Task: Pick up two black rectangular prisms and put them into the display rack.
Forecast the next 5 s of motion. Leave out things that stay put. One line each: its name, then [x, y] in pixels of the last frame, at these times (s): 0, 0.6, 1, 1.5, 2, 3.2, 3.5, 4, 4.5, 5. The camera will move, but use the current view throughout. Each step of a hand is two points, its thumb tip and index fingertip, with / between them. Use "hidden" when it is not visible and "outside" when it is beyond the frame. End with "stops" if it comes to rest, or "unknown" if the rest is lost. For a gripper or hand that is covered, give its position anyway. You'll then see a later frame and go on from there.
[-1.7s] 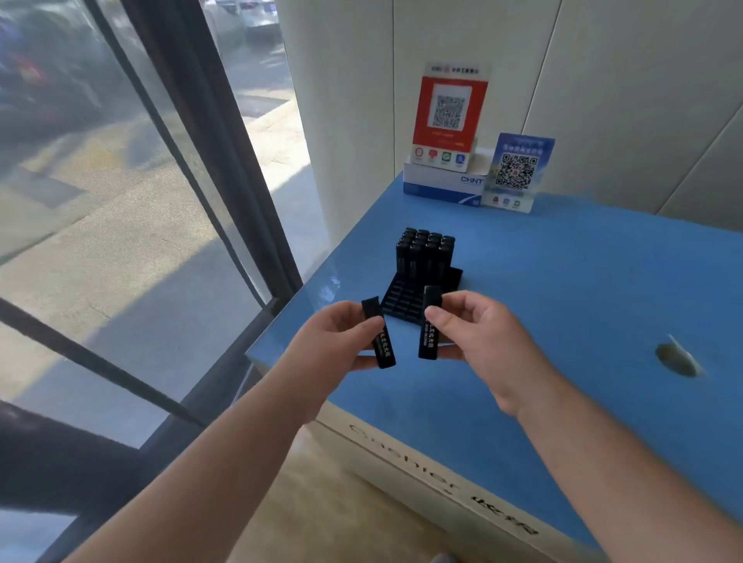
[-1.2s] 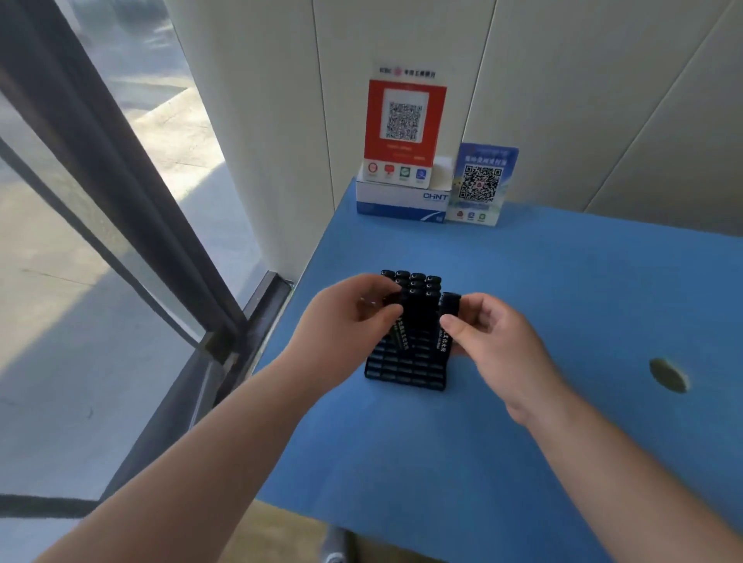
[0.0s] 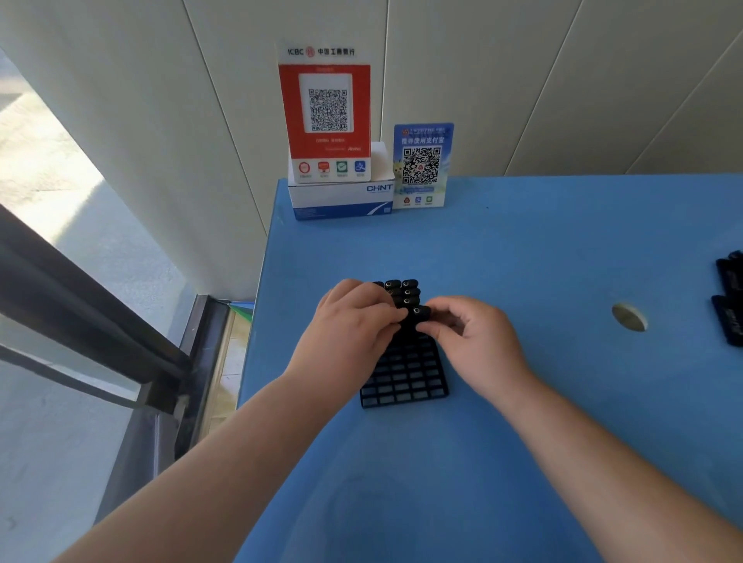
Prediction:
left hand: [392, 324]/[399, 312] [406, 329]/[412, 307] [535, 389]/[534, 345] outside outside outside outside outside outside outside
right hand: [420, 327]/[415, 317] [445, 338]/[448, 320] [636, 397]/[645, 366] outside outside outside outside outside outside outside

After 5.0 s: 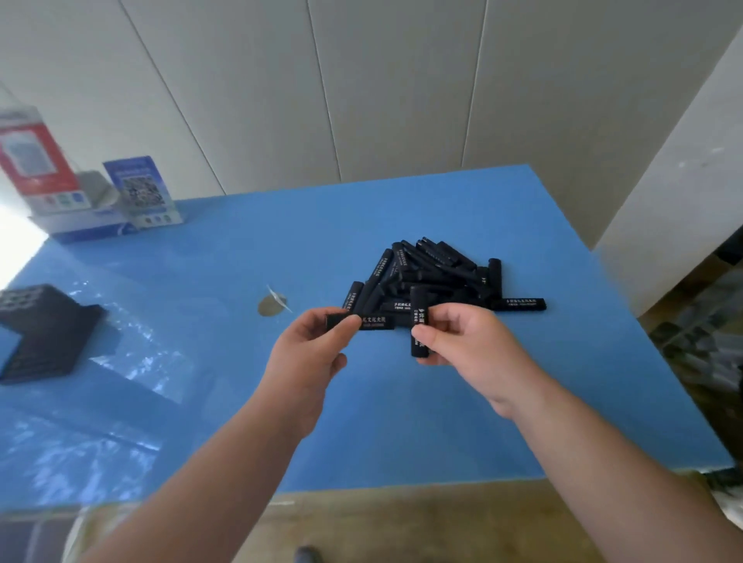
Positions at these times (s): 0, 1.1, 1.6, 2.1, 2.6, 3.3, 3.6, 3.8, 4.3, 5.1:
black rectangular lighter: [361, 322] outside outside outside outside [1, 331] [2, 330] outside hidden hidden
black rectangular lighter: [419, 322] outside outside outside [3, 325] [22, 327] [26, 328] [25, 327] hidden hidden
left hand: [356, 320]/[351, 316] outside outside outside outside outside outside outside outside/[5, 334] [140, 495]/[177, 432]
right hand: [418, 329]/[408, 325] outside outside outside [3, 332]/outside [25, 337]/[12, 325] [27, 336]/[21, 330] [24, 343]/[23, 335] [45, 360]/[64, 341] outside/[247, 533]

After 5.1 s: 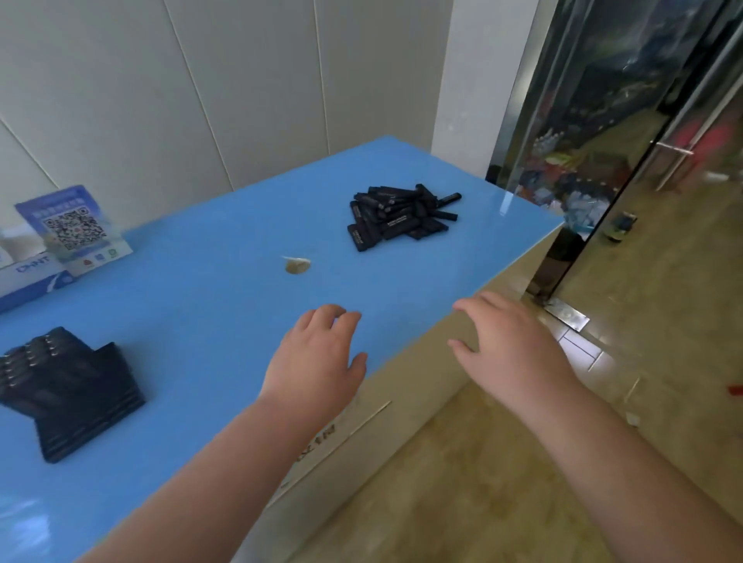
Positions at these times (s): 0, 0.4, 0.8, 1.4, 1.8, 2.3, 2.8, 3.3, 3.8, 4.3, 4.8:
black rectangular lighter: [399, 223] [399, 223] [399, 223] [399, 223] [398, 222] [405, 206] [414, 198] [416, 206] [374, 251] [260, 387] [74, 554]
black rectangular lighter: hidden hidden hidden hidden hidden [426, 209] [439, 196] [450, 188] [401, 220] [291, 323] [158, 454]
left hand: [364, 348]/[355, 307] [430, 310]/[418, 275] [427, 251]/[417, 226] [397, 242]/[392, 233] [396, 224]/[391, 229] [404, 205]/[412, 204] [411, 197]/[414, 190] [411, 192]/[419, 191] [378, 242]/[373, 242] [264, 386]/[262, 375] [64, 555]/[72, 535]
right hand: [451, 332]/[455, 296] [496, 306]/[493, 275] [483, 246]/[481, 225] [454, 213]/[450, 201] [441, 205]/[435, 199] [417, 213]/[419, 208] [444, 201]/[440, 195] [449, 190]/[445, 195] [403, 220]/[398, 226] [298, 327]/[291, 331] [156, 461]/[139, 457]

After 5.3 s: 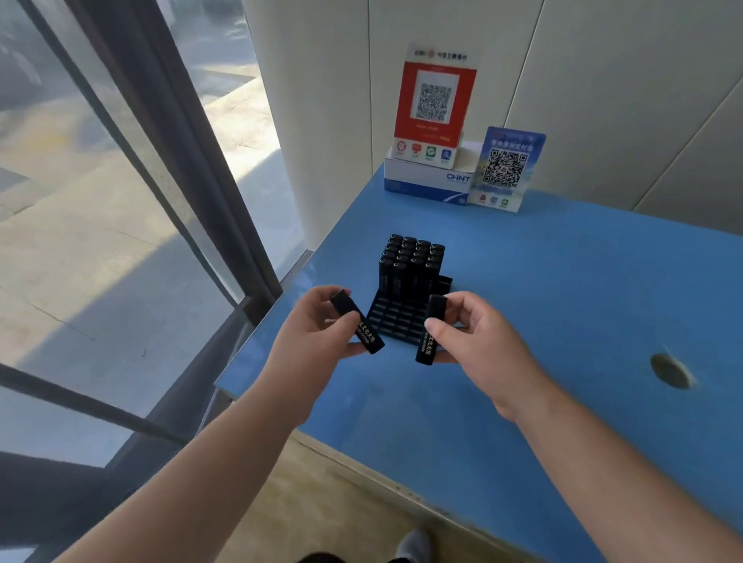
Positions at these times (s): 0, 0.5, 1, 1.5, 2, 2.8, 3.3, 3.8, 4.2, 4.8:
black rectangular lighter: [358, 323] [409, 256] [413, 275] [415, 270] [414, 273] [407, 276] [408, 276] [409, 278] [411, 280] hidden
black rectangular lighter: [431, 330] [437, 280] [434, 273] [424, 266] [421, 269] [421, 275] [419, 275] [422, 280] [425, 285] hidden
left hand: [353, 317]/[355, 300] [408, 252]/[423, 237] [414, 270]/[421, 271] [407, 270]/[419, 266] [399, 282]/[420, 264] [392, 283]/[412, 263] [394, 285]/[411, 264] [437, 308]/[463, 284] [536, 423]/[579, 385] outside
right hand: [428, 322]/[426, 314] [441, 274]/[442, 270] [444, 279]/[446, 273] [432, 281]/[428, 269] [431, 283]/[424, 273] [433, 287]/[426, 281] [430, 292]/[430, 278] [515, 358]/[534, 341] [672, 546]/[727, 526] outside

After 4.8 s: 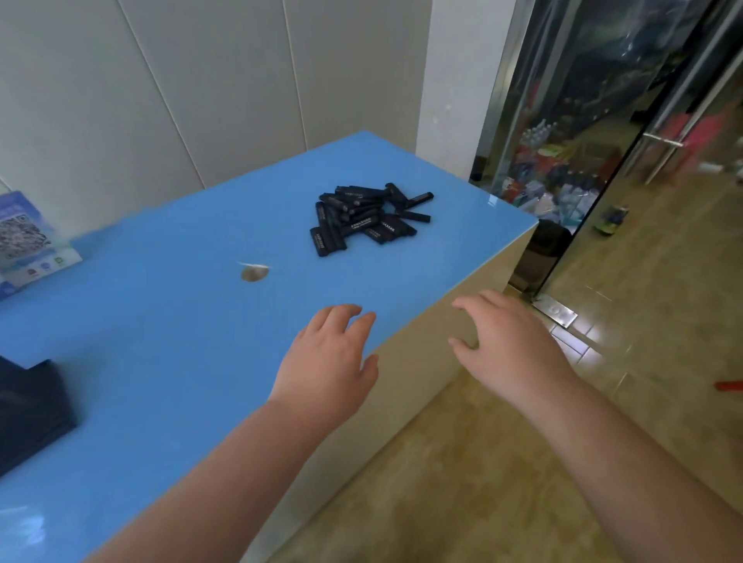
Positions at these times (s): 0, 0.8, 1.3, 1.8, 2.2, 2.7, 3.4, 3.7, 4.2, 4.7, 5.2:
black rectangular lighter: hidden hidden hidden [389, 219] [391, 218] [398, 212] [380, 196] [327, 237] [170, 433] outside outside
black rectangular lighter: [414, 216] [414, 216] [414, 216] [416, 213] [420, 210] [434, 199] [403, 193] [358, 220] [223, 368] [75, 470] outside
left hand: [373, 350]/[369, 307] [404, 247]/[399, 223] [404, 236]/[388, 216] [404, 232]/[394, 234] [397, 227]/[392, 227] [399, 221]/[393, 223] [380, 205]/[388, 195] [333, 245]/[328, 237] [184, 440]/[175, 428] outside/[1, 562] outside
right hand: [451, 331]/[453, 294] [454, 239]/[456, 218] [437, 212]/[433, 199] [422, 218]/[423, 212] [430, 212]/[438, 214] [441, 204]/[438, 208] [406, 195]/[403, 195] [360, 222]/[356, 223] [227, 373]/[221, 374] [83, 475]/[74, 473] outside

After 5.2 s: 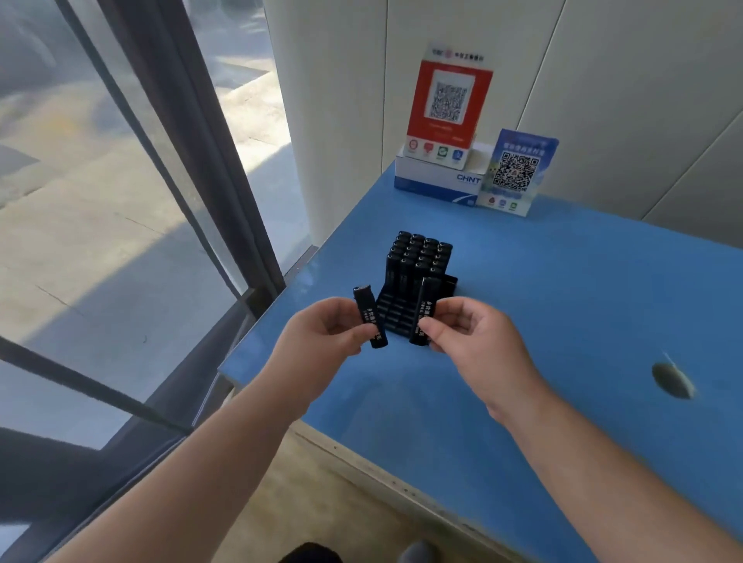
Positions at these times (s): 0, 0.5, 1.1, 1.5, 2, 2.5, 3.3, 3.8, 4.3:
black rectangular lighter: [370, 317] [386, 272] [390, 278] [391, 279] [392, 278] [388, 270] hidden hidden hidden
black rectangular lighter: [425, 311] [421, 283] [414, 274] [403, 279] [402, 282] [401, 275] hidden hidden hidden
left hand: [372, 329]/[373, 318] [381, 283]/[386, 277] [382, 286]/[383, 283] [382, 287]/[384, 284] [383, 288]/[383, 283] [382, 287]/[378, 282] [641, 560]/[665, 495] outside outside
right hand: [422, 320]/[427, 310] [418, 299]/[421, 289] [412, 293]/[413, 283] [405, 292]/[408, 282] [406, 295]/[401, 286] [411, 305]/[424, 295] outside outside outside

